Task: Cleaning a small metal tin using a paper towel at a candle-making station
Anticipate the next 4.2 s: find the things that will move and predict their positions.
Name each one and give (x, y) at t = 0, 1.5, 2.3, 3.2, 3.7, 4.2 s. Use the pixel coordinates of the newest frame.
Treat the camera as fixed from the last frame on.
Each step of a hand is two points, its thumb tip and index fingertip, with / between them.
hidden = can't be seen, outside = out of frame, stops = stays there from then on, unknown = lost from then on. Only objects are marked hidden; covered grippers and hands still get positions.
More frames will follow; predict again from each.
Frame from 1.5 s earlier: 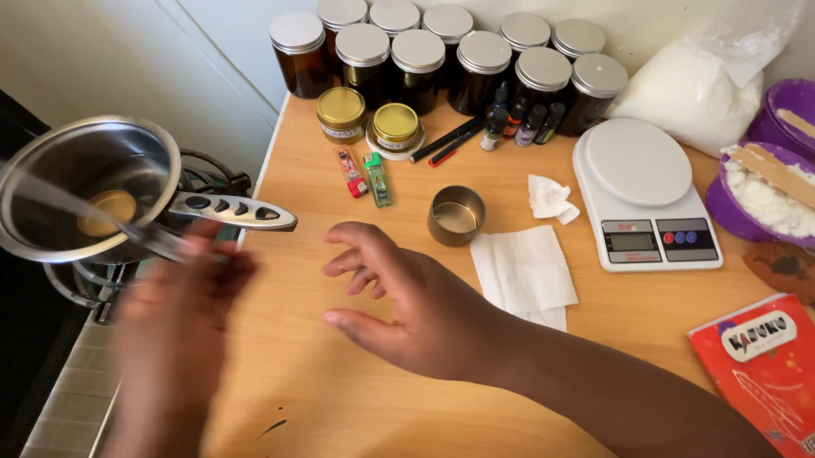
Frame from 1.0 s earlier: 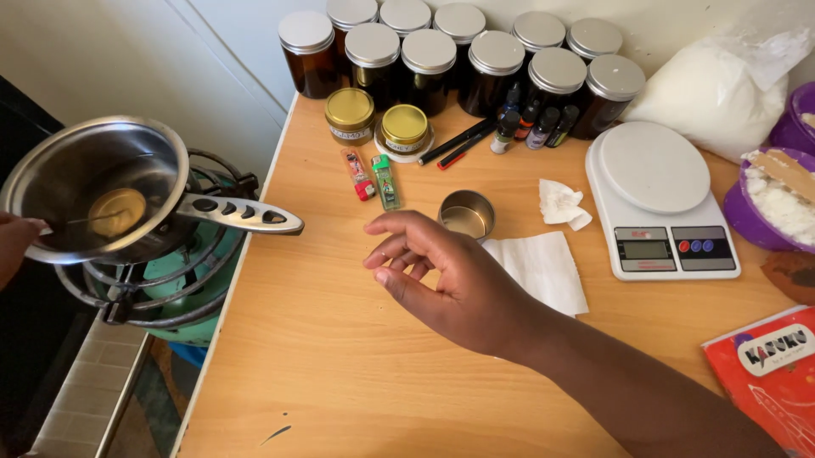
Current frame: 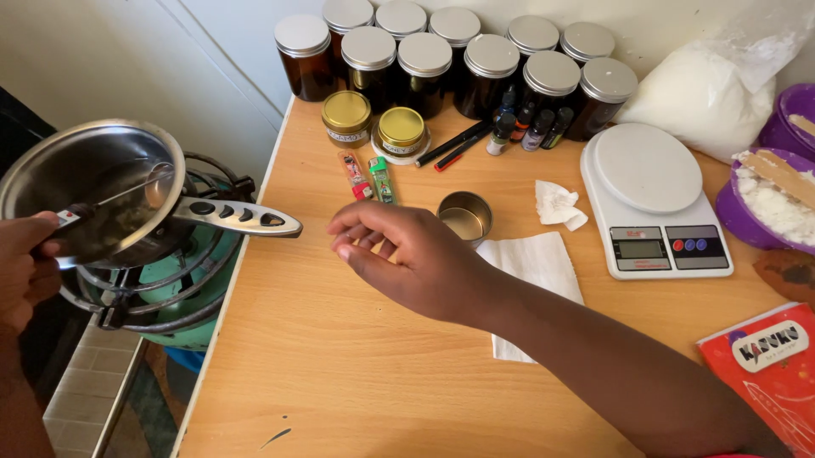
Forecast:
shallow gold tin lid: (158, 186) (147, 163) (136, 151) (182, 120) (566, 178) (557, 198)
black-handled probe thermometer: (79, 211) (68, 218) hidden hidden (341, 209) (399, 259)
left hand: (56, 216)/(47, 231) (39, 235)/(45, 244) unknown
right hand: (344, 250)/(332, 239) (165, 144)/(148, 147) (161, 140)/(168, 151) (233, 124)/(231, 147) (602, 200)/(580, 208) (589, 223)/(564, 234)

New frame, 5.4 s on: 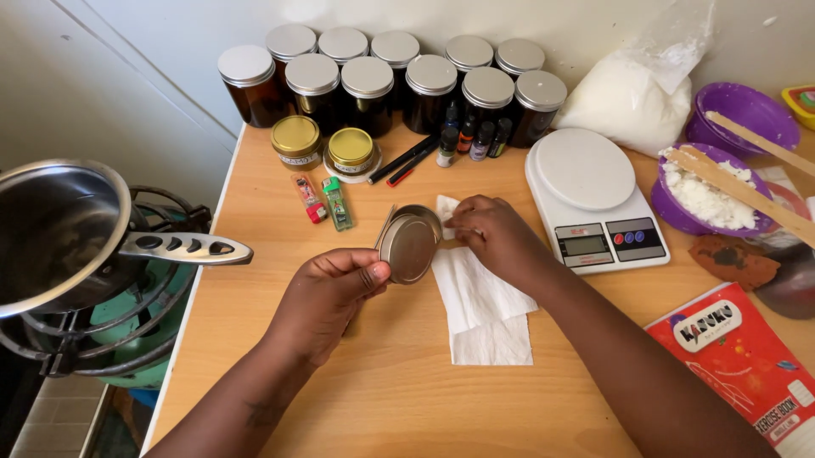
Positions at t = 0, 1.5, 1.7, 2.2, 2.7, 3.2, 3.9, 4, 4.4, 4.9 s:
shallow gold tin lid: (409, 248) hidden hidden (417, 255) (409, 261) (412, 258) (415, 253) (408, 253) (407, 271) (416, 295)
small crumpled tissue: (448, 214) (405, 247) (401, 249) (400, 238) (425, 255) (399, 263) (424, 288) (423, 286) (461, 234) (438, 240)
left hand: (385, 271)/(390, 265) (390, 281)/(395, 291) (380, 278)/(391, 289) (379, 275)/(400, 291) (399, 294)/(401, 274) (396, 281)/(399, 283) (388, 275)/(405, 285) (385, 276)/(399, 281) (388, 296)/(392, 305) (435, 332)/(425, 255)
right hand: (456, 230)/(447, 219) (412, 301)/(396, 256) (413, 306)/(393, 260) (448, 237)/(406, 227) (407, 311)/(407, 235) (392, 303)/(387, 266) (429, 261)/(396, 262) (423, 258)/(396, 266) (449, 247)/(469, 245) (453, 238)/(433, 239)

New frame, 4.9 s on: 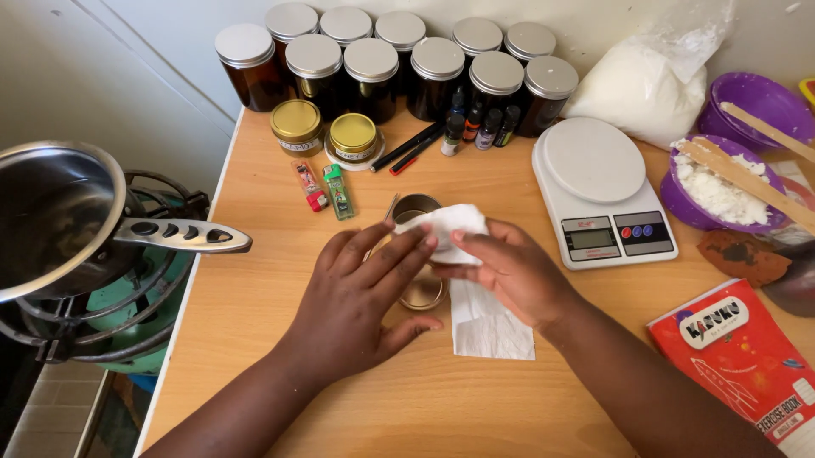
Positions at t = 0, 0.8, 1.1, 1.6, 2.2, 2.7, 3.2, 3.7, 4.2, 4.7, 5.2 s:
shallow gold tin lid: (423, 288) (420, 282) (418, 282) (408, 280) (404, 288) (410, 284) (409, 279) (413, 278) (421, 285) stops
small crumpled tissue: (446, 232) (456, 233) (437, 246) (422, 252) (408, 265) (413, 265) (414, 293) (417, 289) (426, 277) (453, 243) (431, 264)
open round metal tin: (415, 209) (415, 209) (422, 198) (436, 159) stops
left hand: (441, 326)/(432, 247) (426, 309)/(418, 294) (417, 310)/(401, 265) (426, 312)/(408, 247) (415, 307)/(413, 263) (417, 313)/(415, 261) (423, 309)/(417, 262) (420, 312)/(413, 258) (419, 278)/(412, 261) (421, 288)/(415, 256) (429, 314)/(419, 233)
right hand: (462, 230)/(440, 231) (464, 223)/(458, 219) (438, 234)/(428, 235) (423, 282)/(427, 282) (418, 297)/(431, 307) (434, 284)/(433, 288) (426, 305)/(434, 315) (432, 300)/(446, 309) (428, 263)/(425, 259) (446, 251)/(439, 232) (438, 271)/(442, 268)

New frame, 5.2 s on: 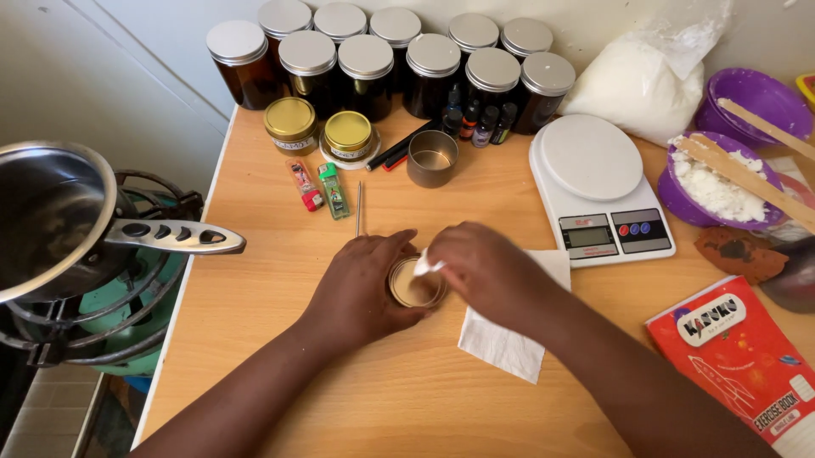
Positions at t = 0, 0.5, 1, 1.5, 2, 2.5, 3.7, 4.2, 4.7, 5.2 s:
shallow gold tin lid: (416, 282) (408, 280) (409, 277) (406, 280) (408, 286) (409, 280) (425, 267) stops
small crumpled tissue: (427, 265) hidden hidden hidden (423, 281) (424, 302) (432, 264) (407, 269) (426, 282) (426, 255)
left hand: (425, 315)/(414, 234) (423, 314)/(419, 236) (423, 308)/(419, 238) (419, 318)/(422, 238) (415, 319)/(418, 243) (418, 311)/(421, 247) (430, 301)/(425, 232) stops
right hand: (434, 271)/(438, 269) (434, 271)/(440, 278) (444, 295)/(434, 317) (444, 286)/(439, 291) (445, 279)/(445, 295) (449, 299)/(449, 315) (457, 267)/(464, 282) (456, 285)/(443, 299) (465, 279)/(456, 302) (460, 277)/(456, 283)

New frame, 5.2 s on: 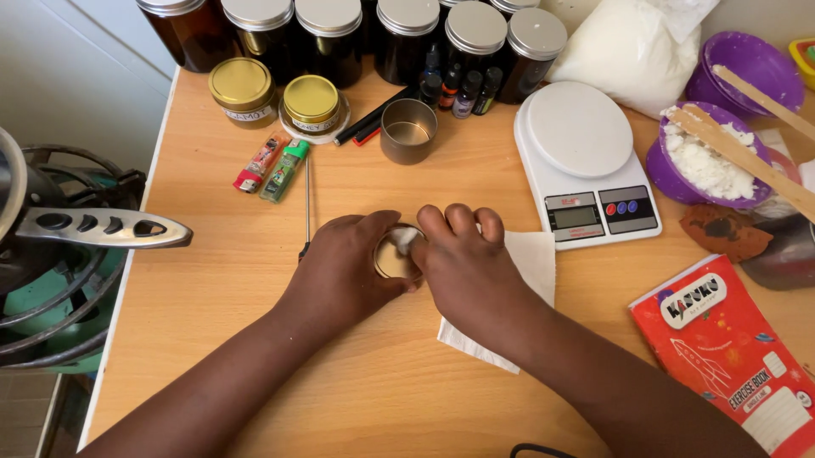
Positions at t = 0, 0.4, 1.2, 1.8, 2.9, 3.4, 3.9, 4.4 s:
shallow gold tin lid: (397, 253) (400, 252) (398, 252) (396, 251) (410, 265) (400, 256) (404, 256) (410, 230)
small crumpled tissue: (404, 239) (384, 243) (387, 241) hidden (397, 234) (409, 266) (406, 333) (406, 333)
white paper towel sheet: (531, 261) (531, 261) (531, 261) (531, 261) (531, 261) (531, 261) (474, 256) (445, 238)
left hand: (409, 289)/(401, 218) (407, 290)/(401, 217) (404, 288)/(402, 220) (405, 286)/(395, 213) (388, 237)/(397, 239) (360, 252)/(381, 246) (389, 290)/(395, 282) (388, 243)/(393, 239)
right hand: (440, 265)/(436, 271) (441, 263)/(425, 284) (430, 266)/(423, 279) (409, 286)/(410, 283) (421, 231)/(416, 218) (416, 280)/(410, 280) (459, 279)/(485, 281) (455, 220)/(470, 227)

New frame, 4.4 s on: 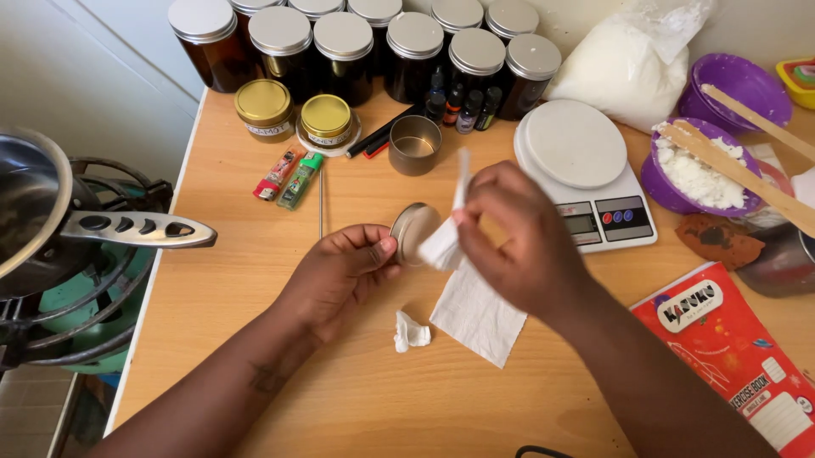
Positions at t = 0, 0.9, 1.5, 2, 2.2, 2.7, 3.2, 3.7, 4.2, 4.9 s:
shallow gold tin lid: (414, 234) (411, 243) (409, 249) (403, 262) (404, 251) hidden hidden hidden hidden (395, 253)
white paper towel sheet: (446, 235) (405, 263) (450, 224) (408, 232) (431, 233) (405, 253) (402, 235) (403, 235) (403, 239) (405, 251)
left hand: (394, 245)/(399, 242) (411, 278)/(422, 266) (379, 269)/(392, 271) (407, 279)/(395, 257) (405, 283)/(396, 247) (401, 284)/(385, 201) (403, 281)/(394, 188) (405, 278)/(395, 194) (406, 277)/(395, 202) (402, 280)/(396, 206)
right hand: (454, 220)/(468, 227) (414, 270)/(402, 246) (472, 186)/(438, 197) (400, 263)/(394, 215) (429, 243)/(422, 216) (433, 266)/(412, 248) (413, 274)/(423, 272) (405, 279)/(424, 282) (408, 277)/(433, 285) (411, 265)/(443, 276)

